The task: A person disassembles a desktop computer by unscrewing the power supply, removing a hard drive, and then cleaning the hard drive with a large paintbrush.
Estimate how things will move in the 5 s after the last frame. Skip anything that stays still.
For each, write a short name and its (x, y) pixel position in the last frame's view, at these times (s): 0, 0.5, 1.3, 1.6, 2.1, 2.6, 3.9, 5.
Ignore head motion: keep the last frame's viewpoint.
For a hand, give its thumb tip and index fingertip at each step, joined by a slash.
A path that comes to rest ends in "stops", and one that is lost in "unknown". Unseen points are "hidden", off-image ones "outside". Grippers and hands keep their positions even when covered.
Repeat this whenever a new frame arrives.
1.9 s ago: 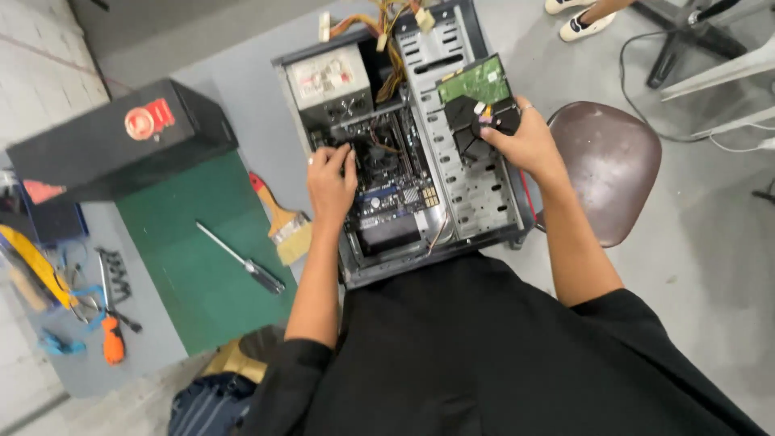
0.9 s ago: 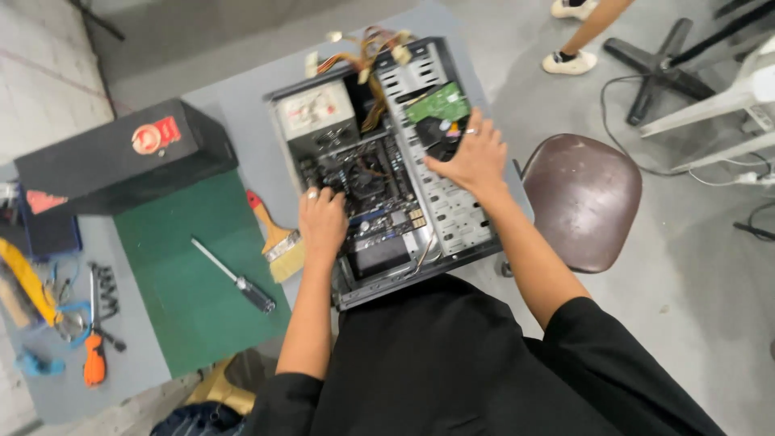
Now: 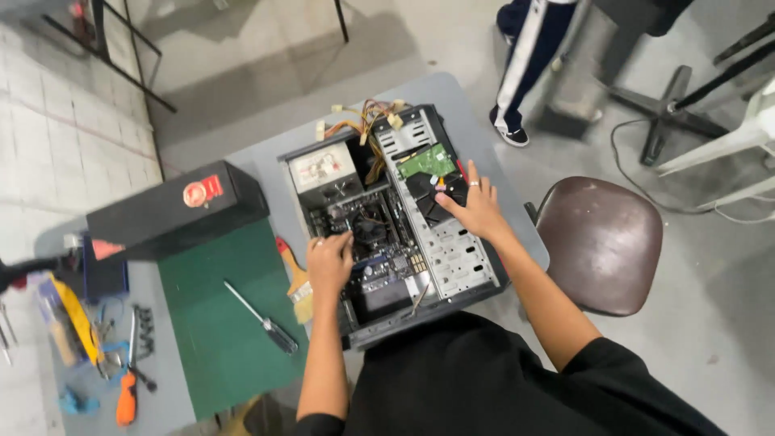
hard drive: (434, 183) (443, 189) (442, 185) (447, 187) (445, 186) (446, 195) (471, 190) (461, 232)
large paintbrush with red-tipped wooden handle: (297, 279) (297, 279) (302, 271) (303, 281) (294, 250) (381, 246) (559, 220) (600, 240)
left hand: (352, 239)/(355, 234) (354, 242)/(354, 243) (290, 282)/(286, 285) (280, 275)/(266, 284) (308, 262)/(286, 266) (393, 259)/(375, 235) (470, 202)/(447, 176) (466, 245)/(456, 220)
right hand: (437, 198)/(473, 165) (460, 201)/(477, 188) (469, 202)/(480, 192) (469, 205)/(479, 196) (468, 205)/(479, 193) (438, 289)/(433, 250) (526, 215)/(520, 209) (541, 242)/(588, 200)

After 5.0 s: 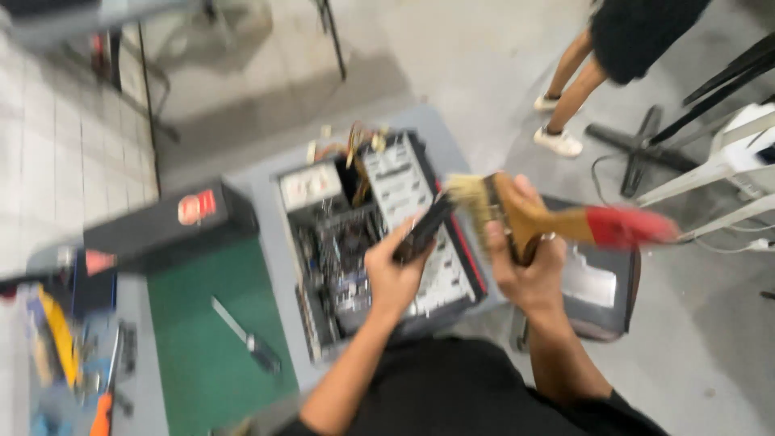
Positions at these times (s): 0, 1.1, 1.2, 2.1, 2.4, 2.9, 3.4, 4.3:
hard drive: (425, 228) (425, 262) (423, 273) (421, 276) (404, 283) (423, 262) (427, 242) (364, 246)
large paintbrush with red-tipped wooden handle: (539, 219) (527, 241) (523, 242) (541, 220) (487, 260) (528, 267) (518, 270) (471, 299)
left hand: (432, 241)/(421, 216) (408, 283)/(415, 252) (405, 287)/(417, 254) (398, 290)/(405, 264) (409, 293)/(408, 260) (402, 288)/(413, 251) (407, 279)/(410, 240) (362, 249)/(358, 250)
right hand: (491, 226)/(525, 186) (529, 257)/(512, 229) (518, 252)/(524, 223) (490, 225)/(522, 223) (449, 286)/(488, 240) (466, 293)/(514, 243) (464, 304)/(504, 241) (461, 316)/(463, 292)

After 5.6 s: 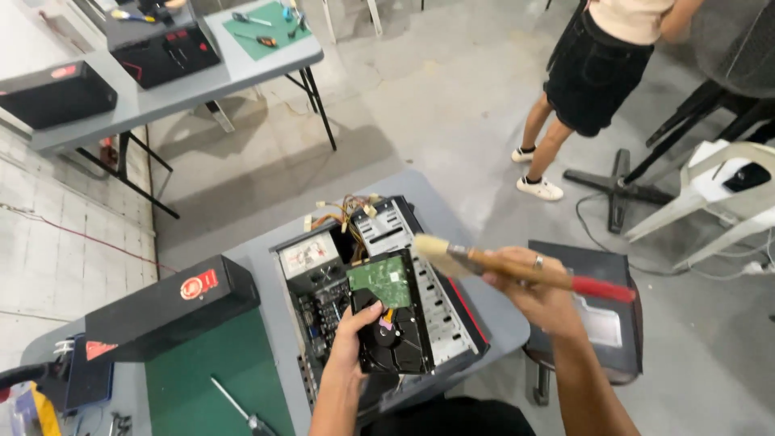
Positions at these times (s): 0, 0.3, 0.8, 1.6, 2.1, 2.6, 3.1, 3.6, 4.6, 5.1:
hard drive: (390, 314) (398, 330) (328, 273) (360, 303) (361, 305) (421, 335) (433, 304) (437, 309) (402, 283) (388, 283)
large paintbrush with red-tipped wooden handle: (509, 268) (500, 298) (513, 342) (528, 278) (536, 374) (524, 362) (514, 264) (507, 297) (472, 360) (449, 411)
left hand: (380, 309)/(377, 307) (391, 323)/(384, 317) (320, 270)/(323, 262) (337, 300)/(354, 292) (298, 314)/(341, 279) (359, 308)/(444, 293) (376, 261)/(428, 249) (387, 266)/(431, 246) (355, 257)/(390, 261) (343, 260)/(387, 252)
right hand: (486, 283)/(484, 260) (473, 317)/(470, 281) (493, 350)/(491, 327) (500, 286)/(516, 258) (514, 383)/(527, 335) (470, 357)/(475, 357) (455, 256)/(461, 252) (442, 290)/(458, 296) (454, 375)/(465, 379) (406, 417)/(433, 421)

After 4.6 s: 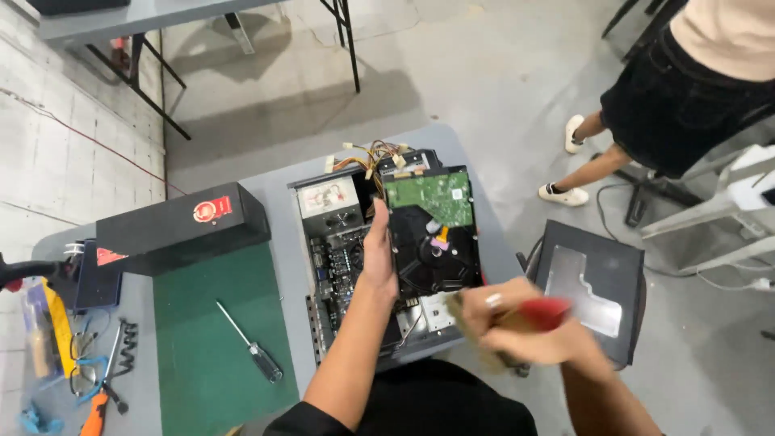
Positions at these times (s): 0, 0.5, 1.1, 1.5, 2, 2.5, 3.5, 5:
hard drive: (432, 233) (419, 229) (409, 268) (370, 315) (309, 325) (282, 294) (272, 296) (333, 292)
large paintbrush with red-tipped wooden handle: (509, 322) (484, 369) (418, 401) (390, 319) (344, 375) (380, 344) outside outside
left hand: (387, 197)/(423, 208) (377, 198)/(422, 198) (364, 219)/(413, 215) (333, 270)/(384, 259) (266, 285)/(329, 259) (213, 256)/(294, 220) (224, 266)/(284, 227) (278, 268)/(362, 267)
right hand: (485, 334)/(498, 340) (438, 367)/(465, 376) (360, 396)/(371, 402) (353, 291)/(358, 301) (310, 355)/(319, 360) (352, 324)/(372, 336) outside/(246, 414) (382, 390)/(392, 383)

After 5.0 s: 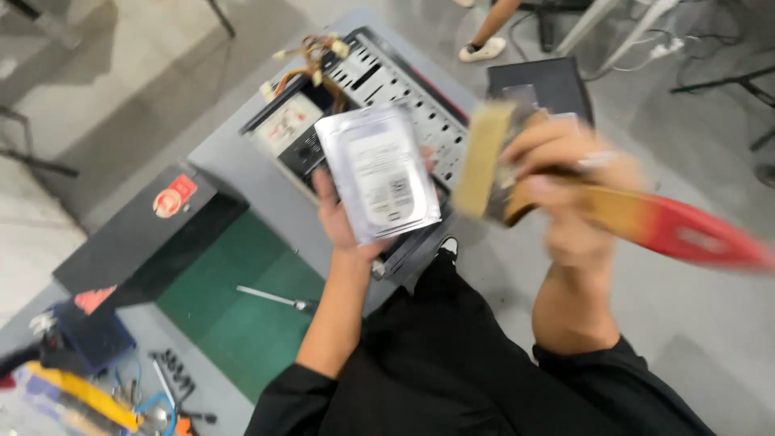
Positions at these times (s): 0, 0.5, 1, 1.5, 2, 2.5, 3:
hard drive: (378, 173) (397, 169) (414, 184) (425, 202) (410, 183) (362, 135) (403, 196)
large paintbrush with red-tipped wooden handle: (587, 200) (463, 271) (473, 203) (557, 117) (526, 156) (443, 237) (549, 111)
left hand: (315, 176)/(391, 138) (339, 162)/(403, 148) (362, 177)/(416, 168) (377, 187)/(423, 184) (366, 172)/(415, 164) (310, 153)/(351, 129) (371, 203)/(398, 173)
right hand: (518, 166)/(513, 168) (417, 260)/(433, 277) (446, 185)/(436, 186) (493, 119)/(481, 124) (523, 139)/(510, 153) (423, 220)/(432, 237) (516, 153)/(520, 128)

